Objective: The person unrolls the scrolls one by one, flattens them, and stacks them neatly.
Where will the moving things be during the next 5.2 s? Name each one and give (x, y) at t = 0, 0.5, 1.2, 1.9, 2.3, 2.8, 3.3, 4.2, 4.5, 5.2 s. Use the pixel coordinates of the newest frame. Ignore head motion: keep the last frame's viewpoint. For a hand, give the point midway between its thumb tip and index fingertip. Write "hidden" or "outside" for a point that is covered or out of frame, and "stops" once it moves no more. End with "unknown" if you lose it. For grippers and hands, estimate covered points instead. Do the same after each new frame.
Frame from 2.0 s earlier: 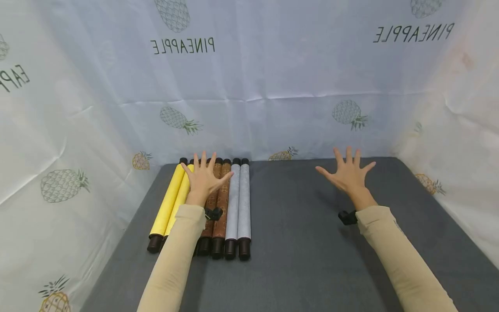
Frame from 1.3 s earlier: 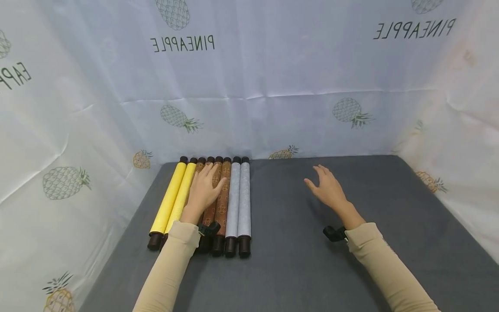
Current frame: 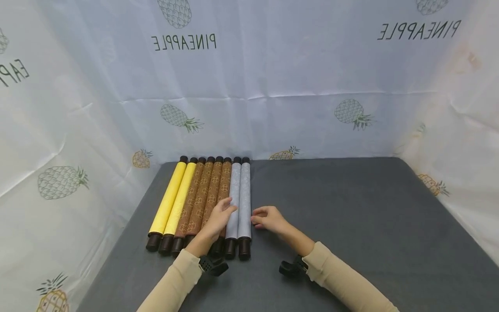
gray scroll with black ends: (239, 204) (240, 203) (246, 205) (262, 203) (278, 203) (295, 204) stops
left hand: (233, 204) (237, 203) (239, 206) (255, 212) (272, 213) (290, 213) (293, 214) (290, 213) (288, 212) (284, 211)
right hand: (251, 219) (249, 221) (253, 223) (273, 220) (289, 222) (308, 223) (310, 222) (310, 217) (313, 215) (312, 213)

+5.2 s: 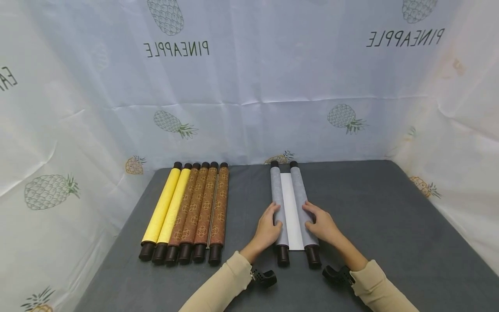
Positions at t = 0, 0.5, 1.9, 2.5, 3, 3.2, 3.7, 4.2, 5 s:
left hand: (279, 216) (279, 216) (274, 219) (270, 217) (266, 217) (265, 217) (264, 216) (261, 219) (257, 217)
right hand: (307, 217) (310, 216) (316, 219) (321, 218) (324, 217) (323, 217) (325, 220) (329, 221) (337, 219)

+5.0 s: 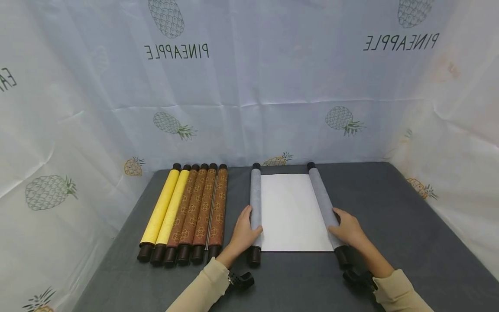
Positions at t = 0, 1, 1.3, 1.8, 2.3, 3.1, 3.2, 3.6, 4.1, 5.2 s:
left hand: (255, 218) (250, 217) (252, 221) (249, 221) (245, 219) (242, 219) stops
right hand: (335, 220) (338, 221) (340, 222) (346, 221) (349, 220) (352, 221) (352, 222) (355, 224) (358, 224) (363, 223)

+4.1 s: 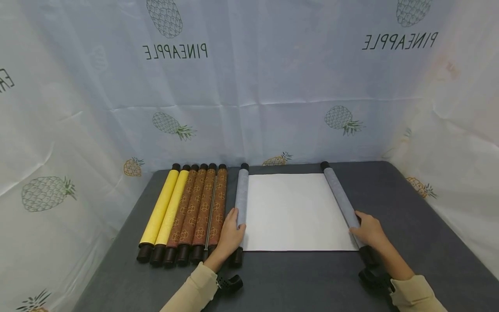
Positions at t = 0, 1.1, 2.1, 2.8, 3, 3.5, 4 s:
gray scroll with black ends: (294, 209) (296, 209) (305, 207) (310, 206) stops
left hand: (239, 218) (240, 221) (248, 218) (251, 218) (250, 217) (248, 217) (252, 222)
right hand: (358, 223) (362, 222) (377, 219) (388, 218) (390, 218) (388, 220) (392, 222)

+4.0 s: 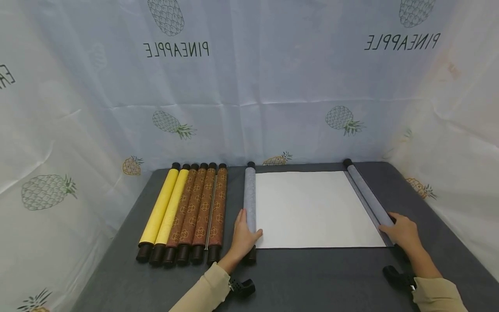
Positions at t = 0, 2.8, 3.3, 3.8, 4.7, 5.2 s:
left hand: (252, 222) (248, 220) (244, 221) stops
right hand: (393, 222) (410, 217) unknown

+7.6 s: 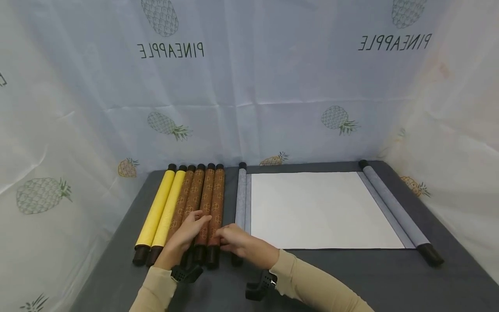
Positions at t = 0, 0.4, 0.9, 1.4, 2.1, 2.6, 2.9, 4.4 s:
brown patterned scroll with black ends: (211, 209) (211, 209) (217, 205) (220, 202) (242, 175) (260, 173) stops
left hand: (203, 216) (198, 215) (206, 218) (213, 217) (235, 197) (254, 194) (252, 190) (249, 190)
right hand: (210, 240) (214, 232) (218, 229) (226, 225) (252, 205) (271, 202) (269, 200) (274, 195)

